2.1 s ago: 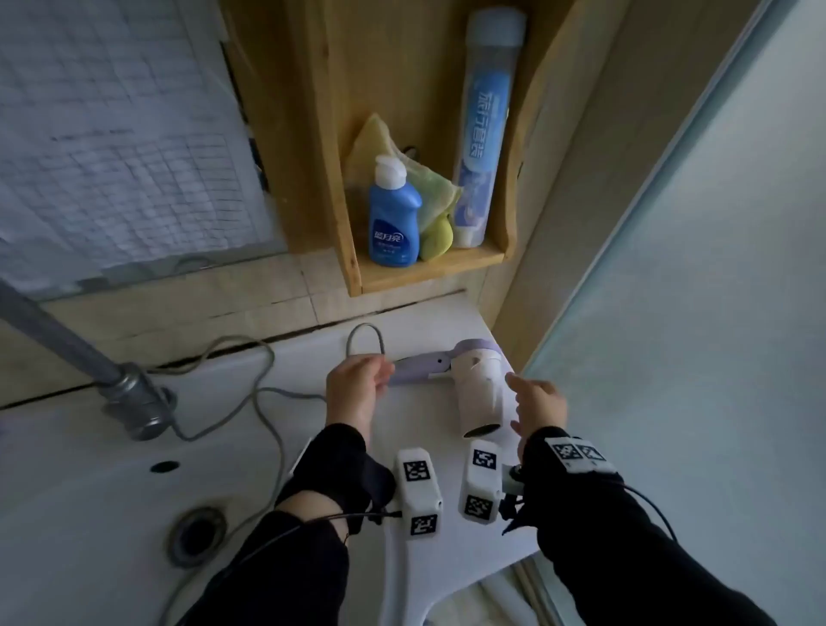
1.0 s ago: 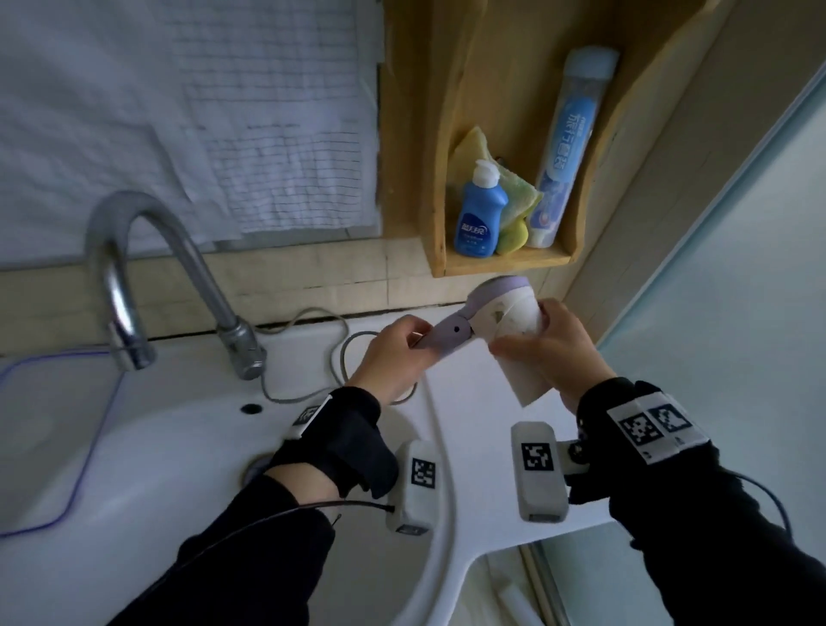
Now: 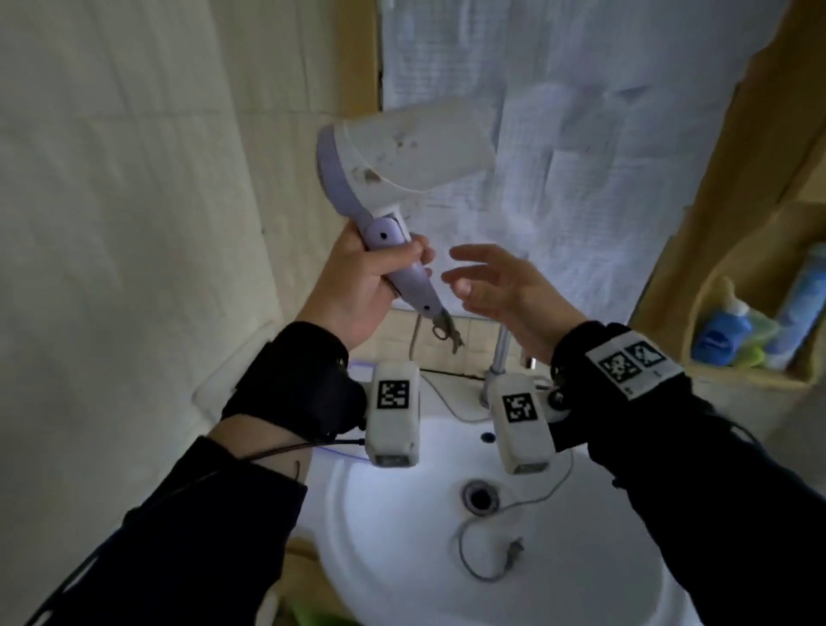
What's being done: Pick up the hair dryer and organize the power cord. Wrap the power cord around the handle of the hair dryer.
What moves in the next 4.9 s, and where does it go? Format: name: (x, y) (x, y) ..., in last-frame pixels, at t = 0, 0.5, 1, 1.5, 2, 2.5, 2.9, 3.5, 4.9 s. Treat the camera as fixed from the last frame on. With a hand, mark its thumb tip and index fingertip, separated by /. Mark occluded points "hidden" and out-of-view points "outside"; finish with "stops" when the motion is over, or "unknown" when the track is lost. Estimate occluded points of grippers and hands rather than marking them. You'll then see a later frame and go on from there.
white and purple hair dryer with power cord: (381, 200) (337, 358) (317, 429) (296, 423) (322, 459) (305, 461) (348, 434) (365, 423) (330, 497)
left hand: (415, 251)/(410, 223) (334, 351)/(334, 329) (291, 417)/(311, 412) (282, 420)/(281, 416) (300, 452)/(304, 436) (272, 460)/(304, 447) (327, 439)/(338, 429) (355, 418)/(347, 417) (305, 496)/(315, 465)
right hand: (446, 288)/(448, 255) (407, 426)/(416, 423) (416, 421)/(404, 424) (393, 521)/(380, 506) (392, 440)/(404, 444) (400, 432)/(398, 446) (390, 476)/(382, 485) (405, 476)/(400, 478) (426, 415)/(438, 416)

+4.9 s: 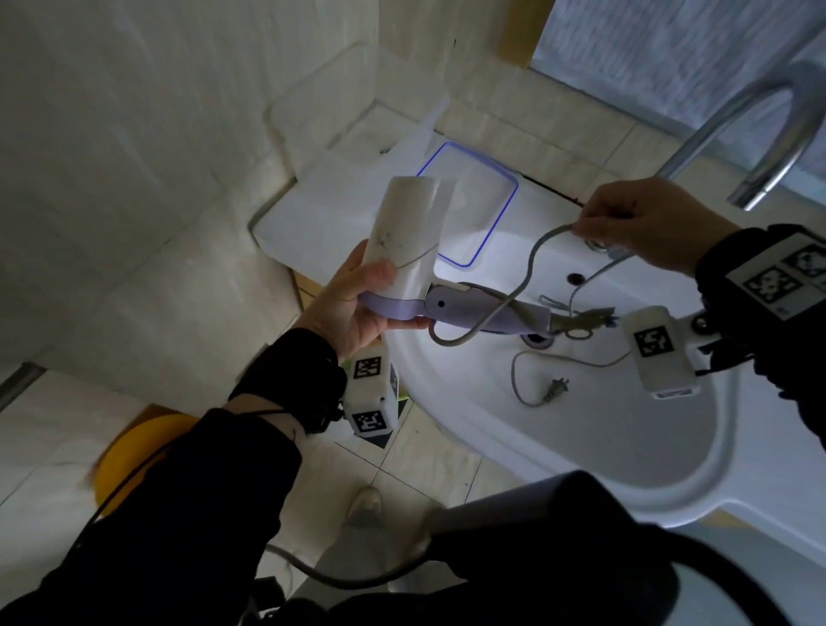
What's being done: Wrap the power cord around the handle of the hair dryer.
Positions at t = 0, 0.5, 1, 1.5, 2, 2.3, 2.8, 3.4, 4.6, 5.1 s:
white and purple hair dryer with power cord: (421, 281) (444, 256) (440, 258) (455, 292) (461, 286) (466, 291) (449, 300) (456, 258) (461, 305) (449, 300)
left hand: (402, 270)/(406, 242) (432, 249)/(444, 246) (432, 253)/(416, 244) (456, 293)/(437, 260) (451, 287)/(443, 242) (455, 289)/(453, 245) (422, 279)/(456, 273) (438, 249)/(452, 248) (449, 299)/(443, 270) (427, 281)/(441, 257)
right hand: (569, 227)/(580, 233) (493, 306)/(488, 321) (467, 348)/(454, 351) (527, 352)/(527, 362) (525, 330)/(550, 327) (540, 329)/(548, 342) (542, 293)/(552, 299) (477, 329)/(477, 345) (554, 301)/(559, 309) (544, 295)/(582, 313)

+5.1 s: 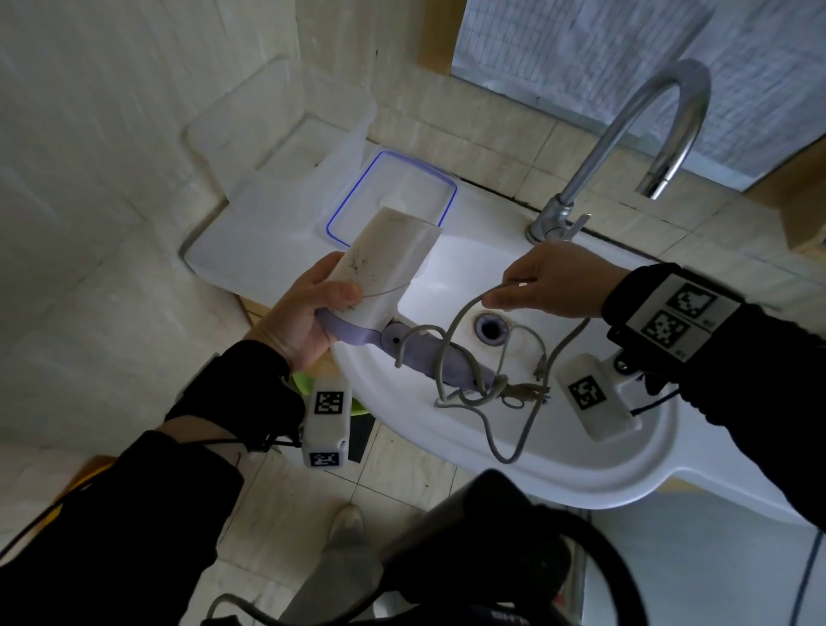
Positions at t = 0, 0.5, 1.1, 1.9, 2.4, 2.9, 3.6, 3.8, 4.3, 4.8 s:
white and purple hair dryer with power cord: (386, 311) (377, 300) (418, 277) (390, 293) (397, 315) (377, 320) (404, 285) (398, 284) (384, 286) (405, 300)
left hand: (359, 295)/(375, 269) (340, 282)/(377, 263) (397, 272)/(391, 261) (394, 314)/(378, 284) (386, 325)/(398, 282) (349, 328)/(391, 299) (393, 287)/(396, 263) (396, 292)/(397, 268) (392, 300)/(382, 281) (407, 321)/(400, 266)
right hand: (478, 297)/(517, 310) (448, 289)/(464, 311) (437, 321)/(453, 339) (475, 356)/(475, 362) (504, 287)/(513, 286) (522, 278)/(505, 285) (452, 356)/(431, 346) (453, 366)/(438, 363) (488, 359)/(479, 359) (524, 269)/(525, 270)

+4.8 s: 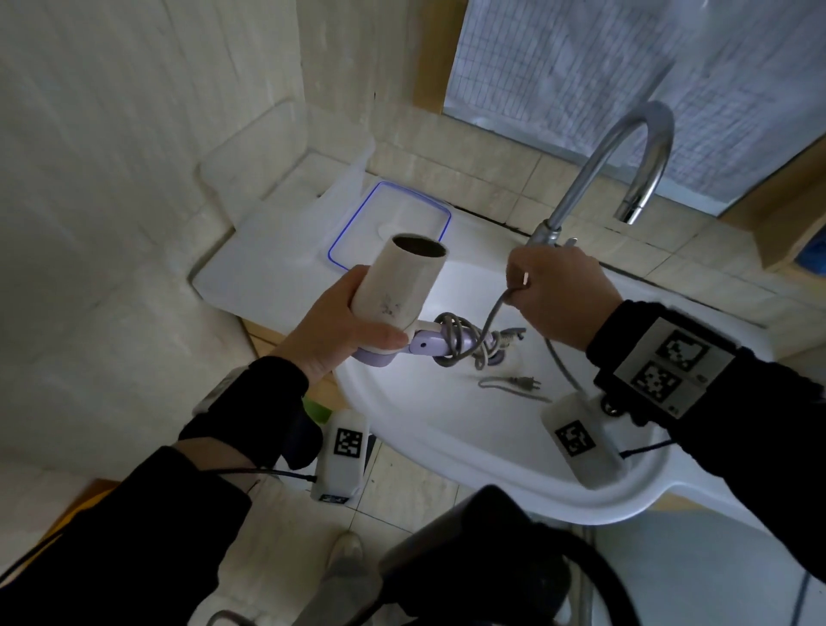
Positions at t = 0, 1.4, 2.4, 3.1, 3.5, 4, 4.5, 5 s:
white and purple hair dryer with power cord: (403, 319) (397, 290) (425, 334) (382, 335) (422, 271) (385, 304) (379, 315) (410, 354)
left hand: (405, 338)/(398, 288) (401, 301)/(392, 270) (423, 359)/(427, 300) (351, 351)/(396, 311) (409, 287)/(427, 258) (394, 318)/(388, 303) (386, 333)/(366, 293) (397, 371)/(417, 322)
right hand: (512, 289)/(514, 290) (433, 355)/(420, 354) (504, 325)/(509, 330) (523, 297)/(512, 302) (443, 331)/(434, 343) (452, 365)/(453, 377) (504, 359)/(511, 373) (492, 307)/(533, 300)

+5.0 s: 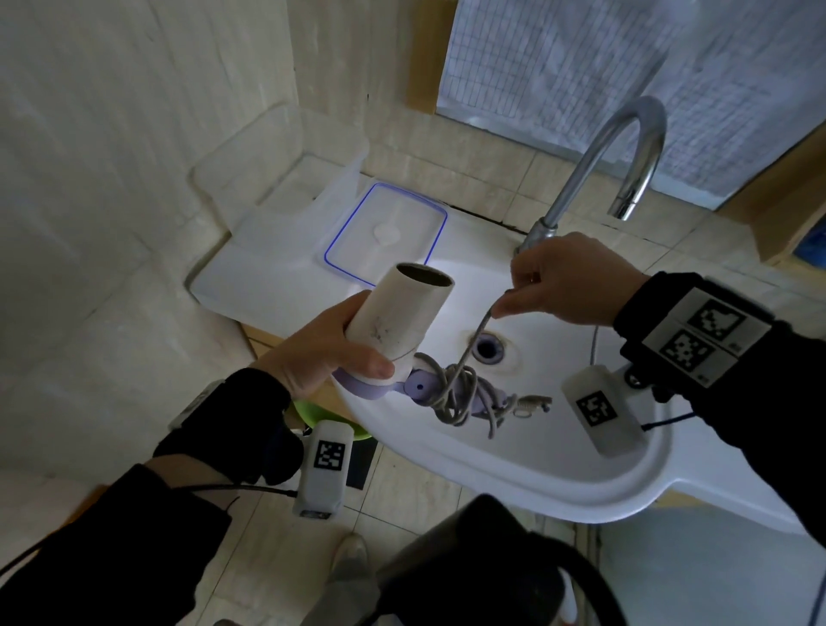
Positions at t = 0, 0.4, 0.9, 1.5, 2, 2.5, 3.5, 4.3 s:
white and purple hair dryer with power cord: (404, 355) (377, 343) (389, 306) (387, 300) (381, 316) (398, 338) (396, 296) (391, 315)
left hand: (391, 372)/(410, 323) (346, 355)/(391, 321) (360, 306)/(404, 289) (388, 313)/(387, 285) (386, 334)/(370, 290) (392, 356)/(403, 307) (381, 298)/(391, 279) (390, 319)/(377, 291)
right hand: (486, 306)/(527, 299) (507, 296)/(496, 305) (472, 310)/(467, 306) (448, 370)/(443, 377) (484, 359)/(491, 372) (485, 319)/(488, 314) (445, 340)/(437, 357) (472, 369)/(472, 381)

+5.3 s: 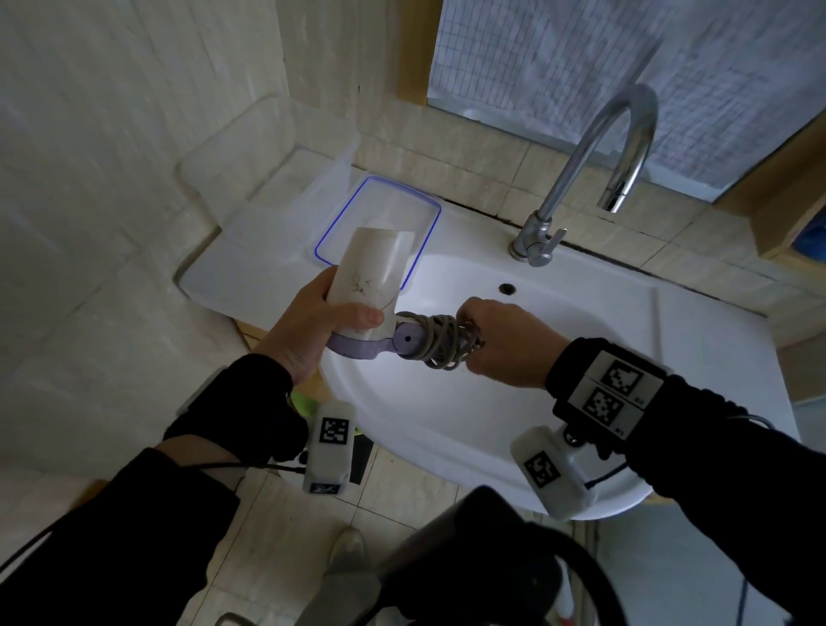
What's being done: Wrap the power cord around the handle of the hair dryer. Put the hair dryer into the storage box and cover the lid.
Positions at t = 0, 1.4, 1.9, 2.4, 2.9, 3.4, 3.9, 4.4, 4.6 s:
white and purple hair dryer with power cord: (386, 318) (260, 127) (274, 183) (286, 214) (282, 210) stops
left hand: (378, 321)/(380, 286) (224, 89)/(188, 69) (244, 146)/(205, 132) (244, 172)/(228, 168) (237, 159)/(231, 168) (362, 147)/(364, 147) (353, 243)/(341, 232) (354, 247)/(346, 235) (344, 245)/(354, 232)
right hand: (466, 353)/(462, 330) (316, 84)/(305, 66) (304, 133)/(293, 135) (300, 161)/(297, 170) (314, 146)/(284, 143) (418, 159)/(410, 160) (437, 206)/(440, 200) (442, 205)/(437, 198) (443, 189)/(429, 181)

